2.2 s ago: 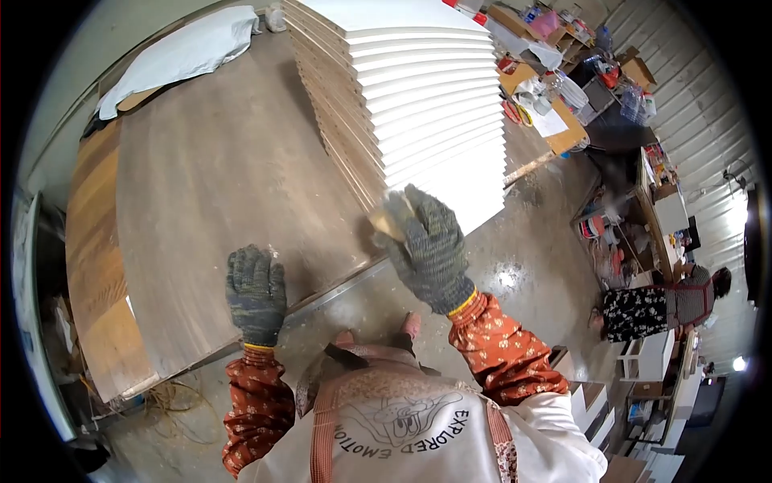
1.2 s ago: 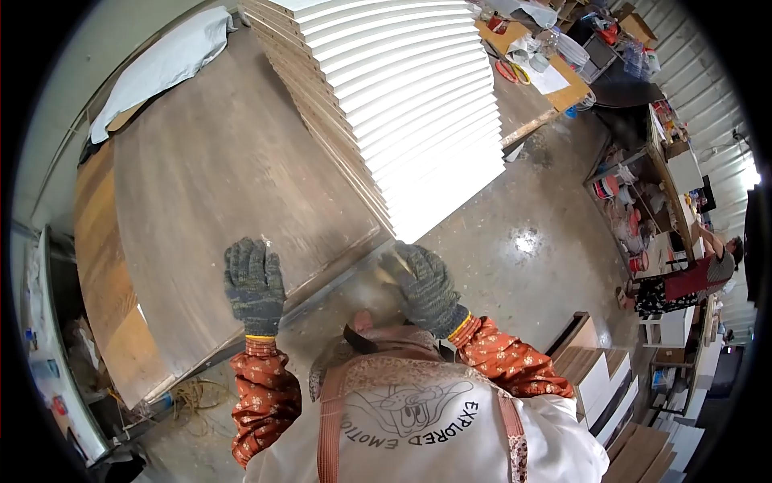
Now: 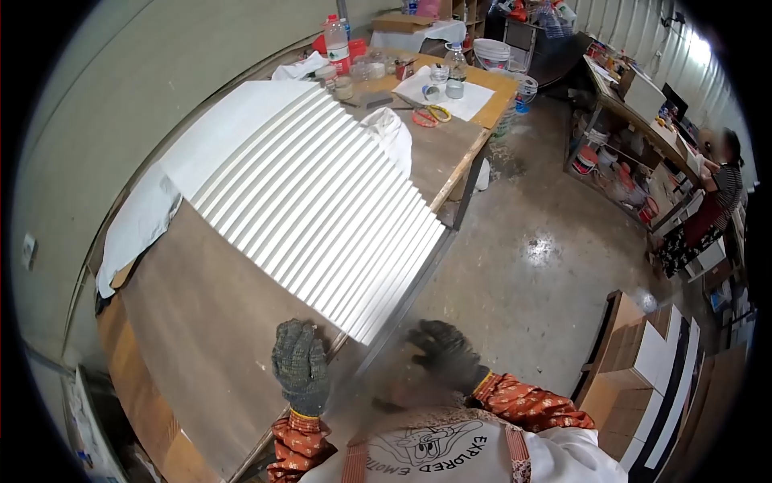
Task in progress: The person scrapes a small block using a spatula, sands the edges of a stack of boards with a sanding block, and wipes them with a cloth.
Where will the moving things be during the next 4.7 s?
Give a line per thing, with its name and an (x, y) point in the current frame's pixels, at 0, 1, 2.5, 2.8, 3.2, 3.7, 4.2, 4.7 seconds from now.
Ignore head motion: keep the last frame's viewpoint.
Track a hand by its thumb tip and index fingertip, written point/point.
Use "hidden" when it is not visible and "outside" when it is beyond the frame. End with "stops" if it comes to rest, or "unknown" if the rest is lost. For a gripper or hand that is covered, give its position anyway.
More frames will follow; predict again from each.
white wiping cloth: (391, 136) (391, 136) (428, 77) (456, 116) (444, 125) (316, 165) (215, 284) (168, 241)
left hand: (318, 346)/(315, 332) (481, 171)/(473, 147) (418, 65)/(397, 61) (444, 124)/(426, 118) (435, 140)/(418, 144) (335, 171)/(294, 169) (224, 272)/(215, 292) (202, 242)/(176, 256)
right hand: (416, 359)/(410, 336) (547, 239)/(554, 219) (453, 97)/(443, 76) (463, 125)/(433, 108) (466, 123)/(453, 132) (267, 100)/(248, 82) (265, 124)/(248, 119) (254, 124)/(252, 110)

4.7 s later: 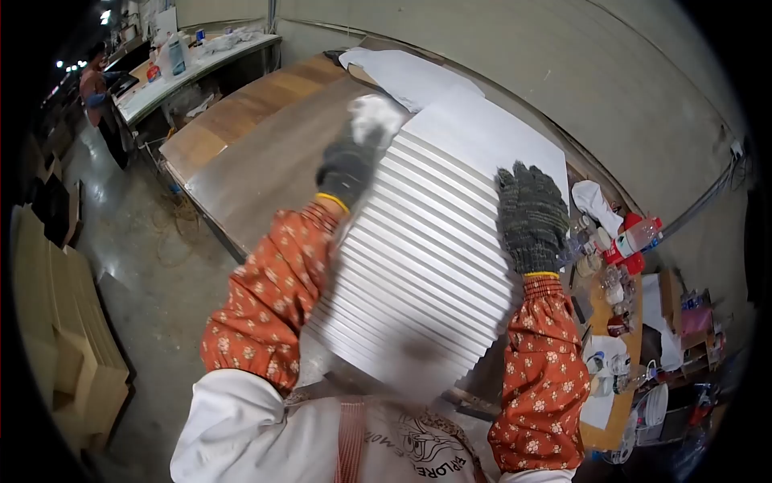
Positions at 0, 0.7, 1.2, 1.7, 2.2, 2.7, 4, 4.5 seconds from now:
white wiping cloth: (375, 118) (314, 127) (302, 197) (291, 239) (297, 273) (311, 267) (255, 298) (271, 288)
left hand: (381, 154)/(363, 129) (329, 147)/(312, 138) (318, 221)/(291, 204) (305, 273)/(296, 254) (305, 293)/(279, 275) (321, 284)/(297, 267) (264, 314)/(253, 299) (291, 304)/(269, 294)
right hand: (504, 179)/(522, 171) (507, 188)/(514, 167) (510, 190)/(512, 168) (506, 192)/(505, 170) (510, 193)/(506, 166) (508, 193)/(505, 165) (509, 186)/(505, 159) (511, 190)/(509, 165)

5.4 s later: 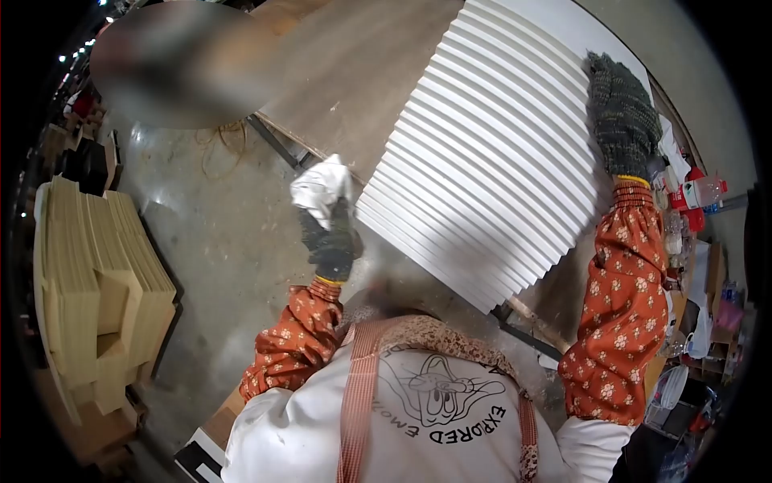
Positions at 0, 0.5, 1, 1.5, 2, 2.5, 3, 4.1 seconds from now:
white wiping cloth: (322, 188) (363, 206) (425, 233) (510, 273) (450, 280) (524, 331) (508, 298) (486, 309)
left hand: (338, 195)/(317, 191) (511, 246)/(511, 203) (532, 283)/(539, 238) (469, 260)/(489, 221) (394, 257)/(424, 221) (402, 241)/(426, 210) (402, 243)/(426, 208) (405, 219)/(430, 183)
right hand: (593, 79)/(600, 60) (568, 55)/(594, 57) (549, 164)/(593, 121) (518, 275)/(574, 265) (403, 230)/(431, 208) (516, 322)/(546, 326) (505, 287)/(527, 295) (486, 303)/(503, 316)

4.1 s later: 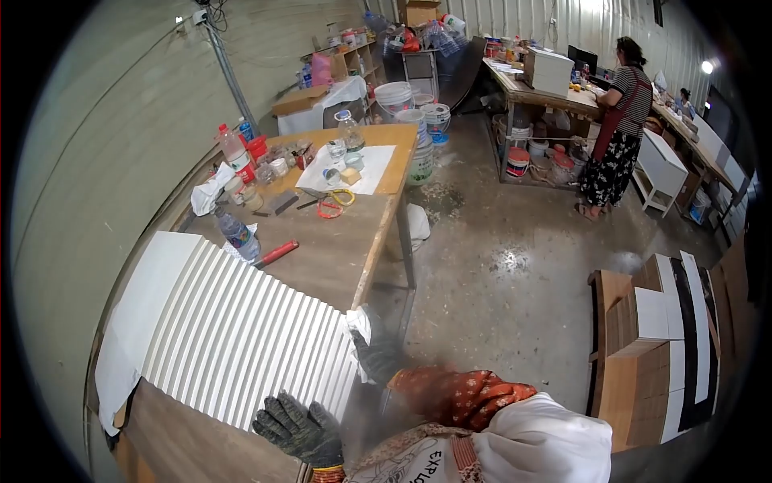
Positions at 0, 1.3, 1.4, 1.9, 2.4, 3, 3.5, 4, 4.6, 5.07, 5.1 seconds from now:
white wiping cloth: (358, 328) (343, 322) (342, 314) (326, 315) (306, 308) (330, 300) (349, 301) (372, 325) (309, 218) (334, 219) (334, 219)
red mallet: (273, 256) (273, 256) (273, 256) (273, 256) (273, 256) (273, 256) (273, 256) (273, 256) (273, 256) (239, 263) (240, 263)
right hand: (353, 331)/(359, 313) (304, 348)/(283, 321) (307, 327)/(300, 303) (306, 322)/(295, 297) (281, 296)/(276, 292) (310, 274)/(309, 265) (335, 278)/(326, 263) (361, 298)/(350, 290) (297, 206)/(289, 185) (276, 260)/(272, 256) (276, 261)/(272, 257)

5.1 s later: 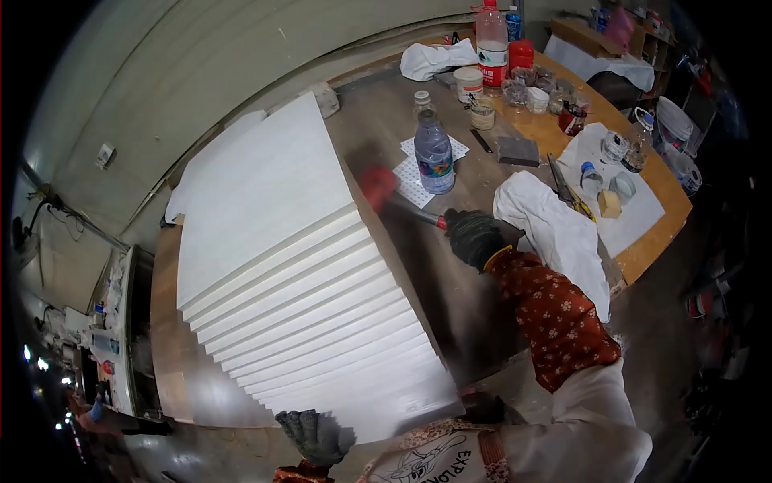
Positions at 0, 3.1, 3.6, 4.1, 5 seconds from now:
red mallet: (408, 205) (416, 244) (415, 239) (415, 235) (401, 220)
right hand: (455, 231)/(455, 220) (461, 308)/(479, 271) unknown

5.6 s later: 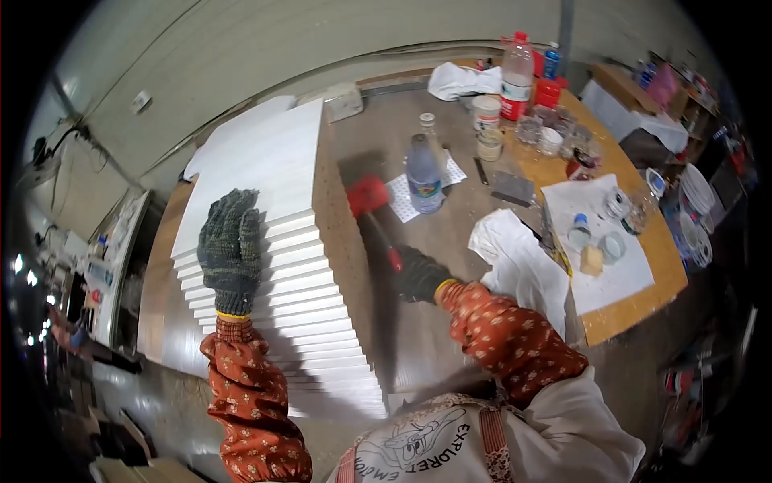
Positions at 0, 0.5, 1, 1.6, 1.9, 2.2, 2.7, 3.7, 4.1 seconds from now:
red mallet: (378, 222) (366, 180) (384, 72) (428, 118) (387, 146) stops
stack of white boards: (277, 254) (277, 254) (277, 254) (277, 254) (277, 254) (277, 254) (347, 244) (370, 247) (376, 245)
bluish plastic bottle: (423, 175) (423, 175) (423, 175) (423, 175) (423, 175) (398, 179) (473, 162) stops
left hand: (245, 216)/(246, 196) (246, 215)/(247, 196) (247, 222)/(242, 203) (243, 215)/(243, 198) (243, 224)/(243, 204) (252, 235)/(239, 206) (249, 233)/(218, 214) (303, 341)/(305, 321) (287, 348)/(304, 313)
right hand: (395, 272)/(401, 259) (367, 213)/(375, 215) (410, 101)/(417, 105) (449, 153)/(451, 155) (462, 169)/(464, 157) (419, 188)/(397, 180) (419, 189)/(408, 153) (474, 278)/(474, 248) (456, 280)/(486, 247)

